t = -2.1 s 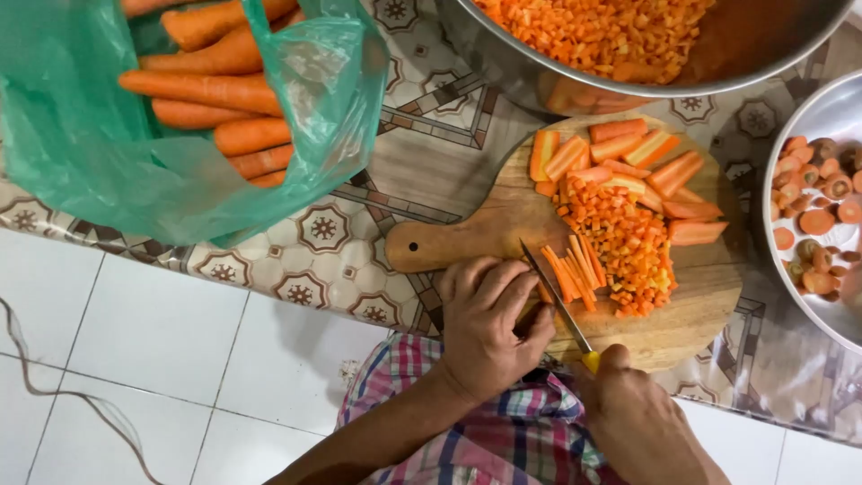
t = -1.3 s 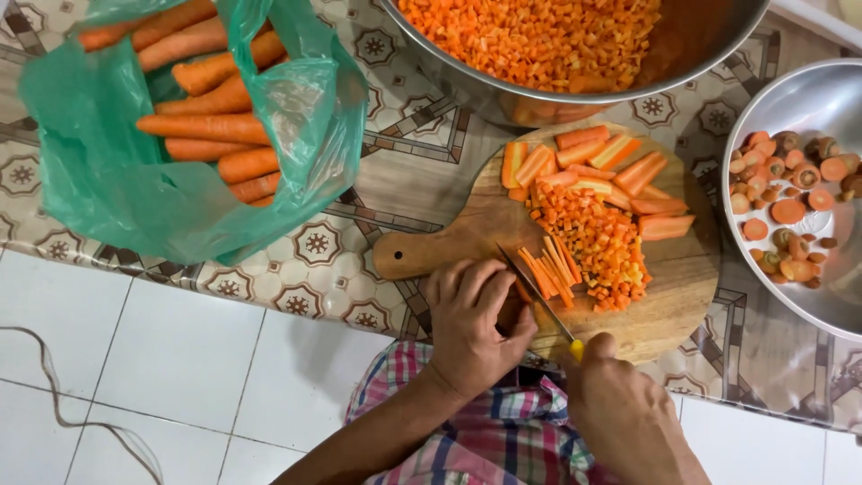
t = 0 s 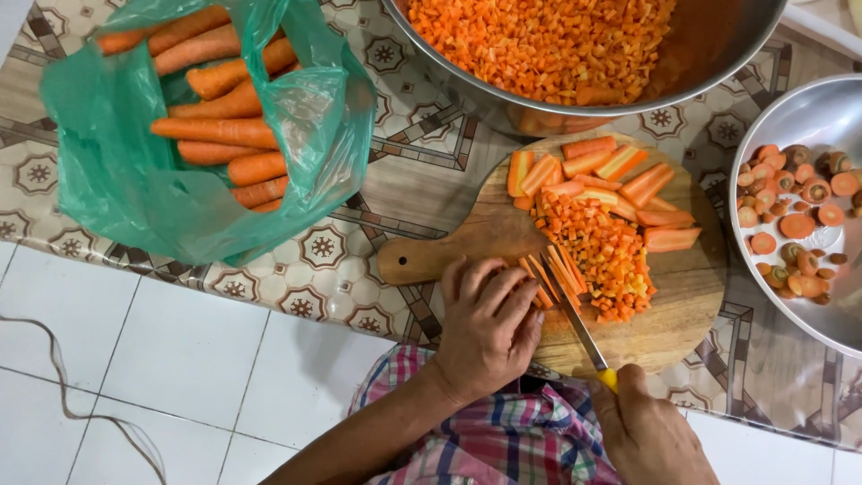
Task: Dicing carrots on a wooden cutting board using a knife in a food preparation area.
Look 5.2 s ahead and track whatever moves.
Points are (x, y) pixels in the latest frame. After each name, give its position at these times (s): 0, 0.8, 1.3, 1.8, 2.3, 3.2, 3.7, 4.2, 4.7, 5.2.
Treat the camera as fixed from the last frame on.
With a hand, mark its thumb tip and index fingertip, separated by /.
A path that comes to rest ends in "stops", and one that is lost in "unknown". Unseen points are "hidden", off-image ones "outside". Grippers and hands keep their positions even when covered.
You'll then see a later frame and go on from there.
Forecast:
knife with yellow handle: (579, 326) (559, 313) (584, 341) (606, 332) (597, 333) (595, 324) (593, 326) (591, 325) (595, 315) (589, 313)
bunch of thin carrot sticks: (552, 279) (553, 272) (558, 276) (568, 291) (557, 292) (543, 289) (559, 295) (565, 286) (559, 280) (557, 282)
left hand: (542, 310)/(536, 286) (544, 304)/(535, 289) (551, 312)/(538, 279) (521, 298)/(568, 273) (520, 301)/(560, 267) (514, 324)/(508, 269) (582, 333)/(560, 264) (554, 304)/(558, 275) (557, 299)/(555, 264) (550, 302)/(553, 284)
right hand: (600, 393)/(626, 403) (572, 363)/(599, 391) (602, 402)/(624, 402) (617, 398)/(636, 413) (613, 395)/(632, 407) (607, 379)/(636, 389) (606, 382)/(635, 394) (607, 382)/(632, 397) (606, 375)/(641, 388) (602, 373)/(634, 386)

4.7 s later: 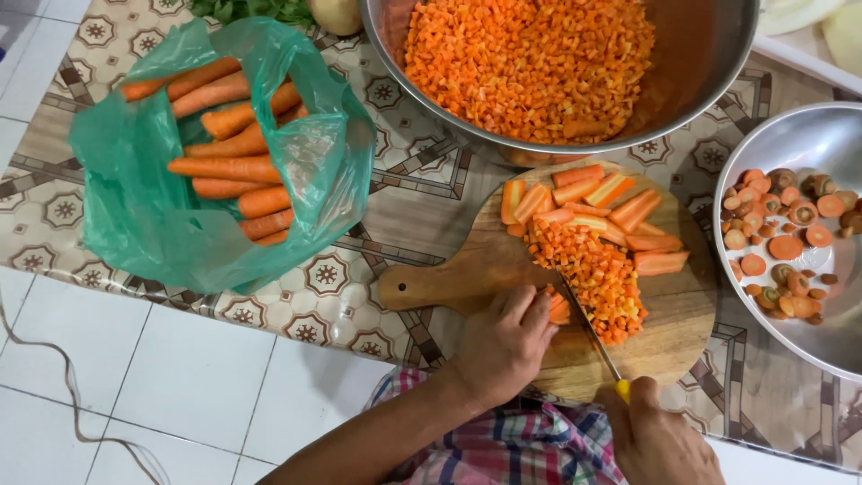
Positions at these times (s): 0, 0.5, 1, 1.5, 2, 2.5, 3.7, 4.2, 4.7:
knife with yellow handle: (597, 339) (590, 338) (585, 333) (591, 343) (582, 339) (584, 331) (577, 348) (592, 337) (574, 345)
left hand: (553, 326)/(549, 292) (546, 329)/(548, 311) (542, 325)/(546, 304) (546, 316)/(550, 296) (541, 321)/(547, 303) (546, 321)/(550, 298) (545, 315)/(550, 295) (541, 323)/(548, 288) (539, 320)/(544, 309)
right hand: (608, 400)/(644, 414) (604, 398)/(636, 411) (597, 391)/(628, 410) (609, 411)/(631, 412) (593, 399)/(619, 416) (593, 390)/(622, 408) (581, 407)/(611, 433) (601, 407)/(628, 428) (584, 411)/(612, 430)

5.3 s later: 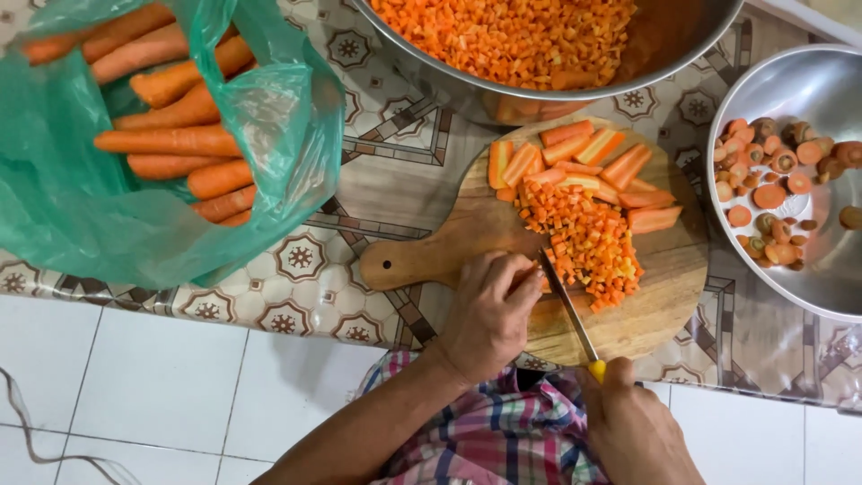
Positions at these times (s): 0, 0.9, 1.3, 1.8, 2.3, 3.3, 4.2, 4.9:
knife with yellow handle: (574, 319) (558, 308) (570, 320) (563, 319) (563, 314) (554, 311) (566, 300) (557, 318)
right hand: (582, 382)/(614, 404) (566, 369)/(596, 395) (582, 382)/(611, 403) (576, 386)/(610, 400) (575, 380)/(606, 400) (569, 374)/(602, 390) (591, 365)/(623, 390) (578, 380)/(610, 397)

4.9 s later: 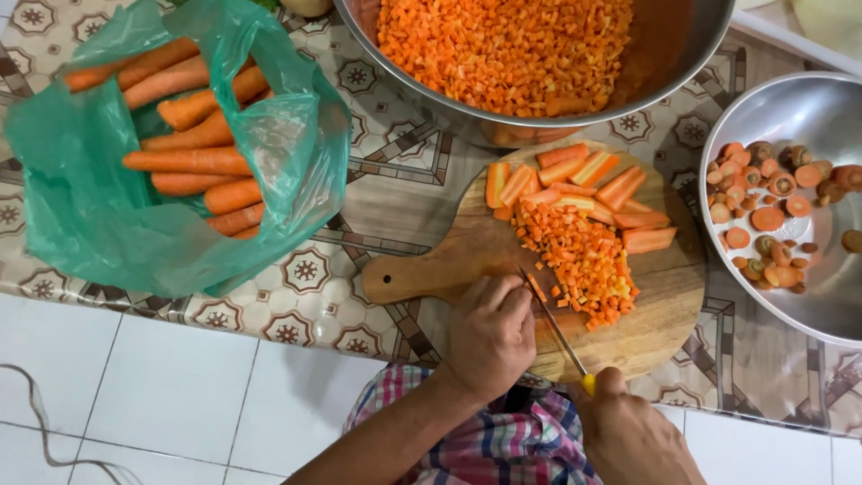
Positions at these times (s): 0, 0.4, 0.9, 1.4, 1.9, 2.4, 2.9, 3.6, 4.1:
knife with yellow handle: (558, 333) (564, 338) (557, 330) (560, 329) (553, 329) (553, 331) (545, 331) (551, 325) (534, 334)
left hand: (524, 299)/(527, 295) (530, 298)/(529, 297) (522, 300)/(527, 296) (522, 291)/(522, 289) (517, 292)/(519, 293) (519, 291)/(515, 295) (510, 295)/(510, 302) stops
right hand: (578, 394)/(610, 411) (584, 396)/(616, 409) (579, 395)/(612, 408) (585, 395)/(614, 393) (572, 394)/(605, 411) (584, 402)/(599, 387) (564, 399)/(601, 390) (569, 377)/(599, 383) (550, 382)/(581, 386)

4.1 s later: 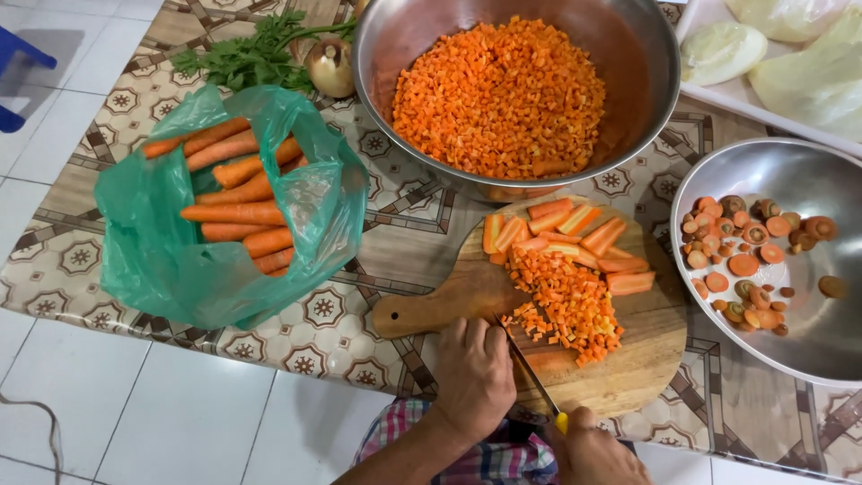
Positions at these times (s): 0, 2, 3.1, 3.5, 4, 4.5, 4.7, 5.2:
knife with yellow handle: (536, 381) (528, 379) (564, 358) (572, 358) (594, 358) (582, 360) (560, 376) (542, 384)
carrot slab: (493, 233) (498, 248) (534, 339) (534, 331) (526, 344) (521, 348) (510, 335) (508, 334)
left hand: (501, 338)/(502, 346) (493, 260)/(501, 221) (533, 353)/(547, 317) (558, 352)/(564, 328) (517, 346)/(523, 335) (521, 364)/(516, 348) (512, 354)/(504, 325) (512, 358)/(502, 330)
right hand: (552, 430)/(584, 436) (564, 431)/(579, 414) (596, 412)/(619, 412) (605, 409)/(629, 411) (622, 417)/(639, 422) (612, 428)/(623, 418) (593, 441)/(608, 428) (564, 440)/(595, 446)

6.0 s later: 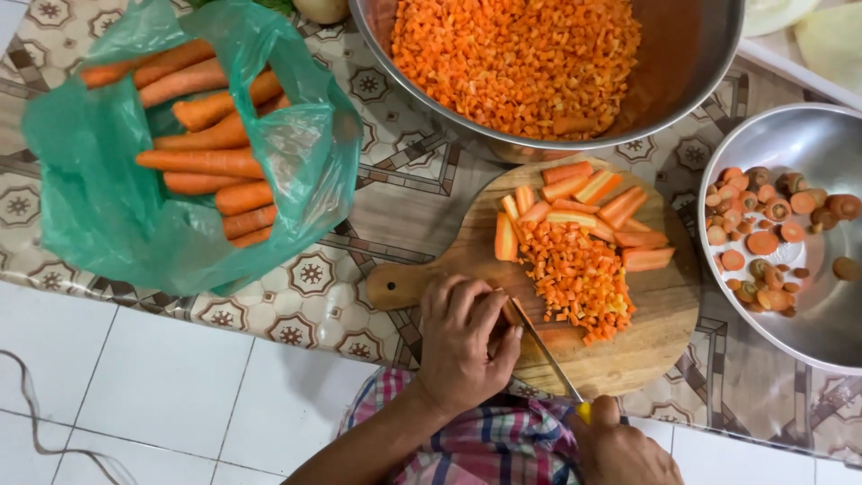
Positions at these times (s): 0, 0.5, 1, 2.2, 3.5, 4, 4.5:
knife with yellow handle: (551, 360) (541, 339) (553, 358) (563, 343) (551, 347) stops
carrot slab: (512, 313) (514, 311) (519, 310) (531, 305) (521, 303) stops
left hand: (515, 325)/(504, 297) (510, 320)/(501, 300) (513, 322)/(504, 297) (522, 323)/(530, 299) (512, 319)/(513, 320) (513, 320)/(517, 314) (509, 331)/(514, 313)
right hand: (572, 420)/(605, 428) (554, 393)/(591, 411) (564, 416)/(605, 420) (586, 404)/(616, 414) (569, 401)/(605, 418) (574, 408)/(610, 415) (568, 405)/(601, 424)

